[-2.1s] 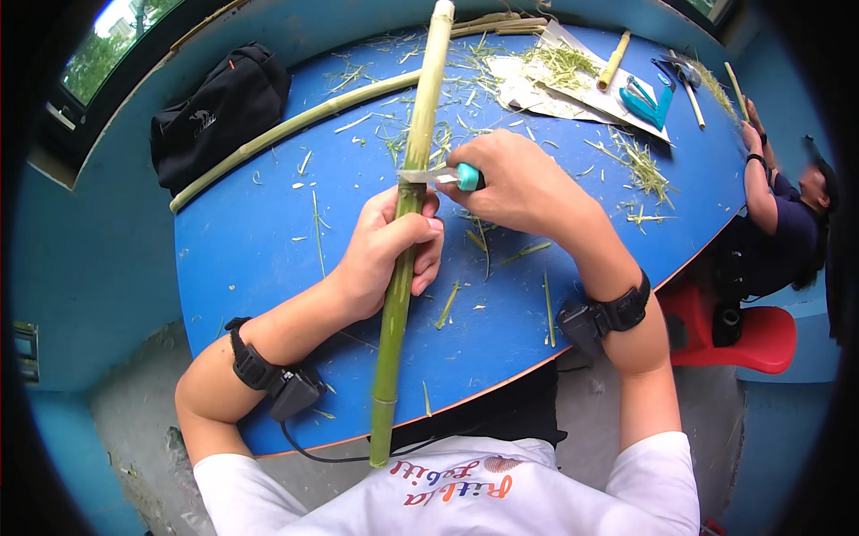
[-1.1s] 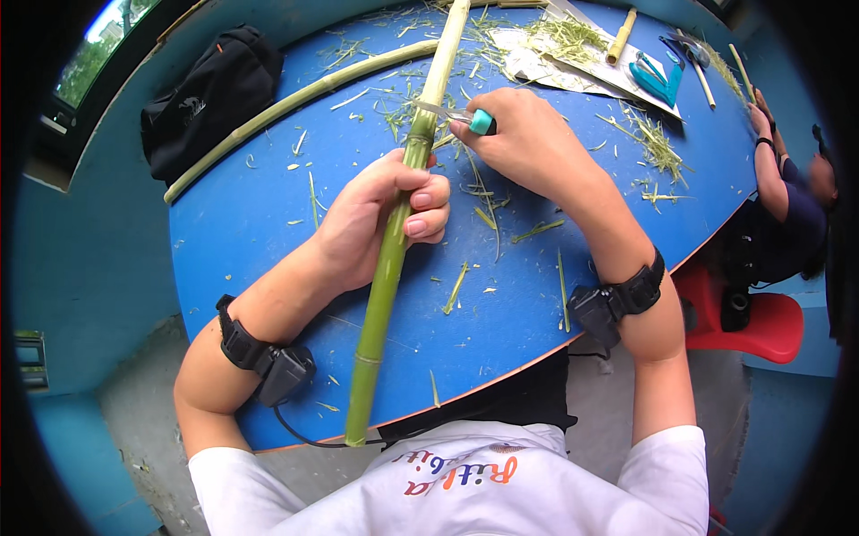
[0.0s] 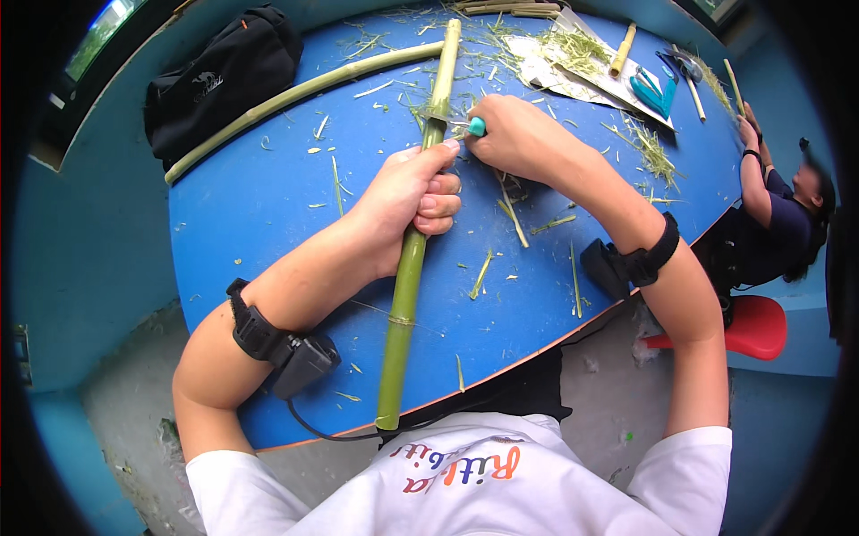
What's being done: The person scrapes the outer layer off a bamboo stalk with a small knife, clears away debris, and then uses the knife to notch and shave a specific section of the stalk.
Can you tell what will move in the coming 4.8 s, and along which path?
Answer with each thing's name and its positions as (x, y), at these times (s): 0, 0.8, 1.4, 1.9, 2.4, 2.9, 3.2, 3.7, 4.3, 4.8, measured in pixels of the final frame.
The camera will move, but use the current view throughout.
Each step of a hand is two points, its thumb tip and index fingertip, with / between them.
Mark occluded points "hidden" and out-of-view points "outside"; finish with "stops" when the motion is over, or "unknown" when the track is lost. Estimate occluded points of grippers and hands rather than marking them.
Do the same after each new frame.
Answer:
green bamboo stalk with a peeled end: (417, 225) (406, 210) (401, 201) (398, 202) (393, 212) (386, 207) (389, 211) (392, 205) (389, 215) (393, 225)
small knife with teal and black handle: (472, 126) (479, 99) (475, 107) (460, 100) (453, 117) (441, 109) (457, 110) (458, 78) (452, 112) (451, 75)
left hand: (458, 144)/(448, 164) (441, 134)/(438, 157) (428, 132)/(441, 158) (410, 132)/(435, 150) (408, 132)/(425, 154) (399, 128)/(420, 148) (402, 129)/(424, 149) (401, 134)/(422, 158) (385, 131)/(416, 147) (394, 133)/(421, 152)
right hand: (481, 137)/(490, 136) (498, 109)/(506, 108) (461, 125)/(486, 121) (454, 122)/(478, 110) (443, 118)/(466, 129) (430, 118)/(458, 124) (449, 120)/(483, 124) (447, 84)/(476, 92) (442, 124)/(477, 130) (438, 86)/(469, 96)

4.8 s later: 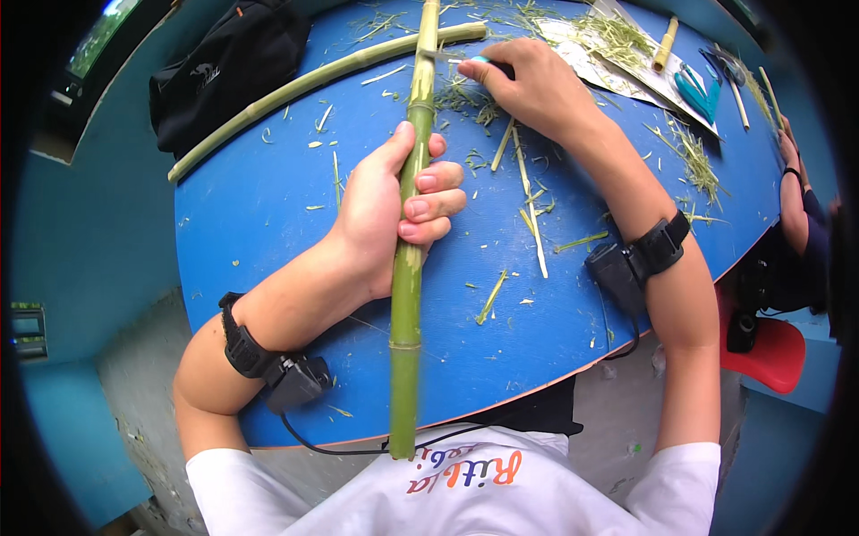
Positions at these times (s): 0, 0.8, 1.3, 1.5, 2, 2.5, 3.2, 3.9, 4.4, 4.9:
green bamboo stalk with a peeled end: (411, 225) (416, 226) (420, 229) (416, 230) (414, 220) (418, 236) (426, 237) (415, 229) (419, 230) (417, 221)
small knife with teal and black handle: (478, 60) (483, 53) (494, 93) (484, 86) (483, 91) (470, 90) (493, 97) (495, 93) (494, 58) (501, 94)
left hand: (413, 124)/(443, 146) (433, 127)/(456, 156) (440, 126)/(461, 156) (438, 124)/(457, 150) (444, 123)/(454, 147) (451, 125)/(455, 146) (470, 136)/(469, 157) (448, 130)/(458, 152) (452, 143)/(464, 167) (431, 126)/(466, 151)
right hand: (464, 73)/(498, 84) (469, 60)/(502, 72) (485, 105)/(541, 108) (476, 104)/(515, 110) (475, 106)/(517, 106) (465, 102)/(495, 104) (482, 109)/(533, 113) (487, 99)/(530, 104) (483, 70)/(513, 78) (492, 107)/(535, 115)

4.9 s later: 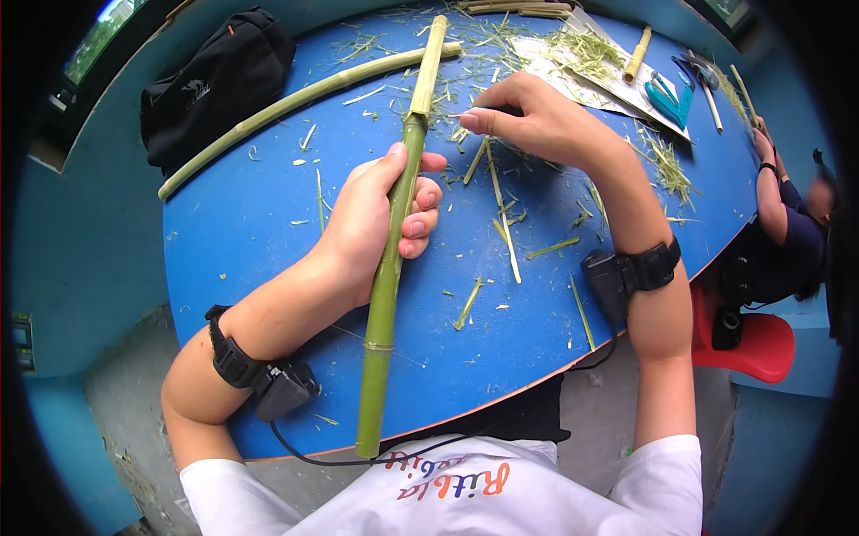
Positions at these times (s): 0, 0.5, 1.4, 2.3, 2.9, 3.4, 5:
small knife with teal and black handle: (475, 111) (471, 84) (503, 78) (468, 122) (475, 124) (479, 118) (477, 97)
left hand: (407, 144)/(441, 167) (406, 152)/(439, 175) (431, 156)/(441, 186) (430, 157)/(428, 172) (431, 158)/(435, 170) (420, 155)/(426, 171) (428, 163)/(424, 173)
right hand: (466, 123)/(509, 130) (468, 88)/(496, 92) (492, 83)/(516, 95) (452, 133)/(486, 138) (465, 136)/(495, 140) (471, 126)/(509, 134) (464, 107)/(501, 119)

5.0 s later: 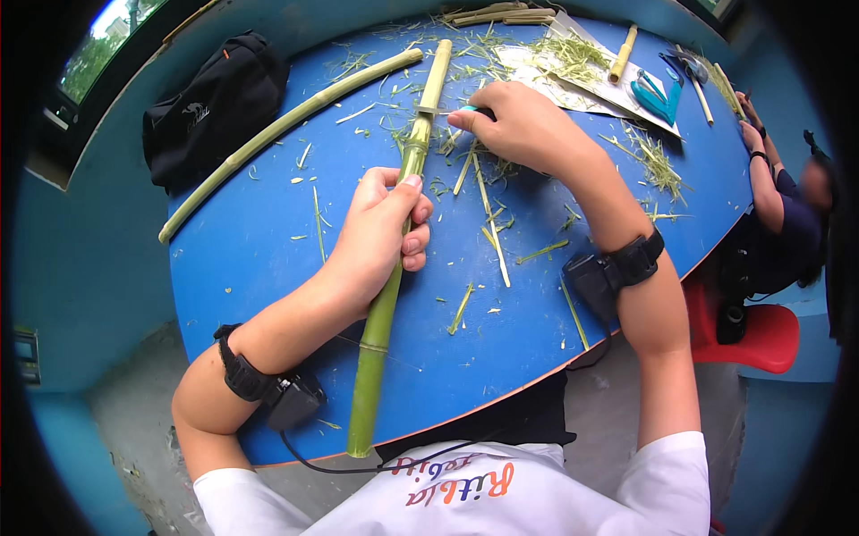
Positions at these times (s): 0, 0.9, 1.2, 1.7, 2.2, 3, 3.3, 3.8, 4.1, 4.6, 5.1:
small knife with teal and black handle: (467, 110) (471, 91) (463, 122) (476, 92) (474, 96) (466, 100) (456, 132) (454, 100) (451, 134) (438, 124) (459, 129)
left hand: (421, 178)/(418, 188) (430, 187)/(421, 194) (423, 188)/(416, 192) (417, 183)/(424, 197) (408, 179)/(431, 193) (404, 177)/(424, 191) (397, 166)/(427, 177) (404, 175)/(427, 188) (405, 171)/(428, 182) (402, 169)/(422, 180) (392, 169)/(424, 176)
right hand: (455, 120)/(492, 130) (454, 105)/(486, 109) (454, 128)/(494, 139) (464, 99)/(497, 108) (462, 102)/(496, 110) (455, 105)/(493, 118) (447, 145)/(486, 145) (443, 106)/(478, 115) (439, 148)/(477, 149) (432, 133)/(460, 133) (454, 138)/(495, 148)

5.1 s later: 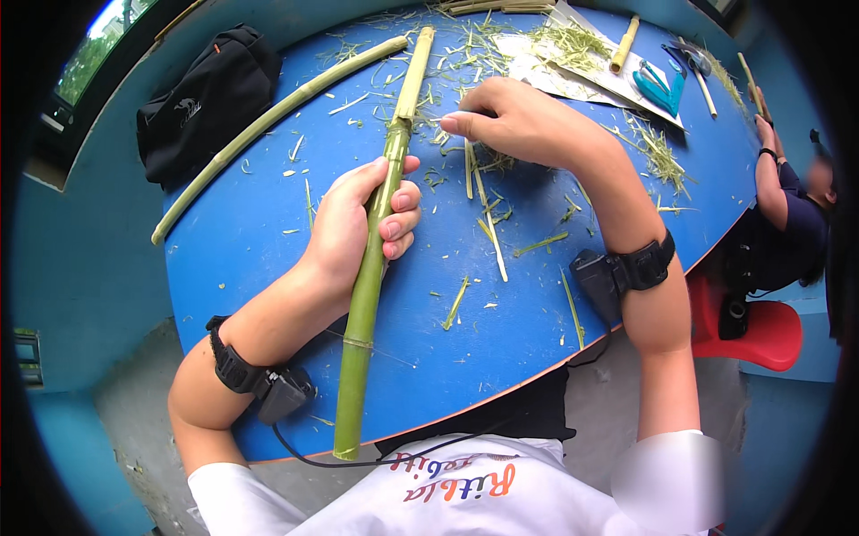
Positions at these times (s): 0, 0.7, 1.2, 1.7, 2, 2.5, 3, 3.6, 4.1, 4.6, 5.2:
green bamboo stalk with a peeled end: (376, 241) (375, 240) (379, 228) (385, 205) (379, 205) (403, 210) (382, 208) (380, 202) (388, 209) (386, 206) (402, 228)
small knife with teal and black handle: (455, 117) (451, 118) (462, 105) (464, 96) (451, 102) (466, 73) (453, 103) (469, 61) (477, 52) (461, 86) (512, 55)
left hand: (386, 158)/(419, 165) (424, 166)/(414, 169) (424, 185)/(417, 171) (412, 177)/(426, 180) (415, 159)/(417, 191) (449, 201)/(431, 216) (420, 175)/(414, 200) (419, 184)/(408, 206) (427, 191)/(410, 212) (430, 191)/(412, 212) (445, 225)/(430, 234)
right hand: (450, 126)/(492, 136) (443, 133)/(468, 132) (456, 114)/(488, 118) (451, 104)/(484, 111) (440, 112)/(472, 113) (449, 88)/(481, 93) (437, 116)/(473, 119) (454, 73)/(486, 84) (466, 58)/(491, 74) (449, 95)/(493, 105) (494, 55)/(522, 75)

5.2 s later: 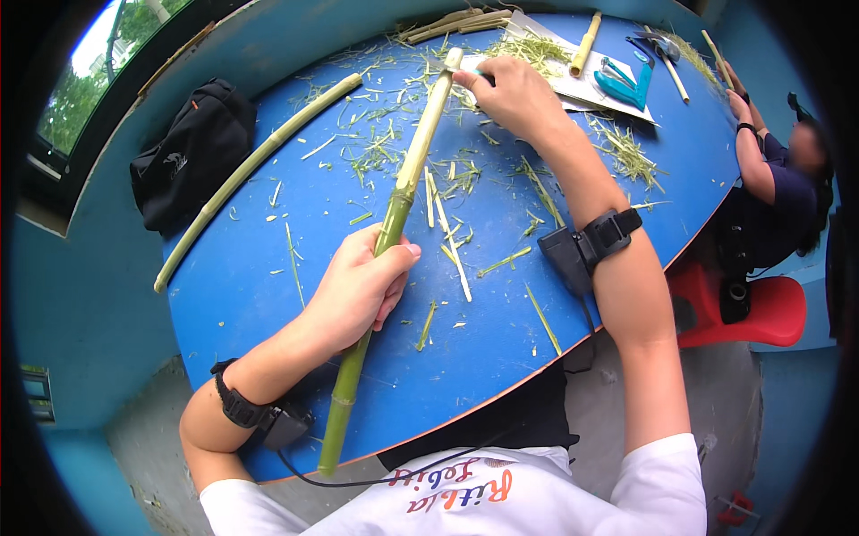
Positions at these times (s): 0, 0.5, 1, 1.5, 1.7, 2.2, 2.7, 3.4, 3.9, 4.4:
green bamboo stalk with a peeled end: (383, 259) (385, 272) (383, 285) (383, 281) (384, 282) (381, 282) (390, 286) (394, 277) (385, 262) (383, 270)
small knife with teal and black handle: (475, 74) (430, 126) (429, 153) (427, 137) (428, 148) (421, 116) (457, 88) (426, 134) (433, 115) (434, 149)
left hand: (423, 252)/(410, 262) (395, 197)/(409, 215) (402, 204)/(407, 222) (405, 198)/(408, 216) (404, 197)/(408, 216) (399, 198)/(403, 214) (417, 214)/(421, 229) (397, 200)/(404, 201) (401, 210)/(403, 202) (403, 210)/(415, 212)
right hand: (458, 78)/(489, 93) (419, 138)/(462, 139) (415, 169)/(455, 164) (418, 150)/(455, 149) (417, 165)/(463, 160) (411, 128)/(446, 132) (442, 92)/(480, 100) (414, 145)/(447, 142) (417, 126)/(454, 133) (424, 156)/(459, 165)

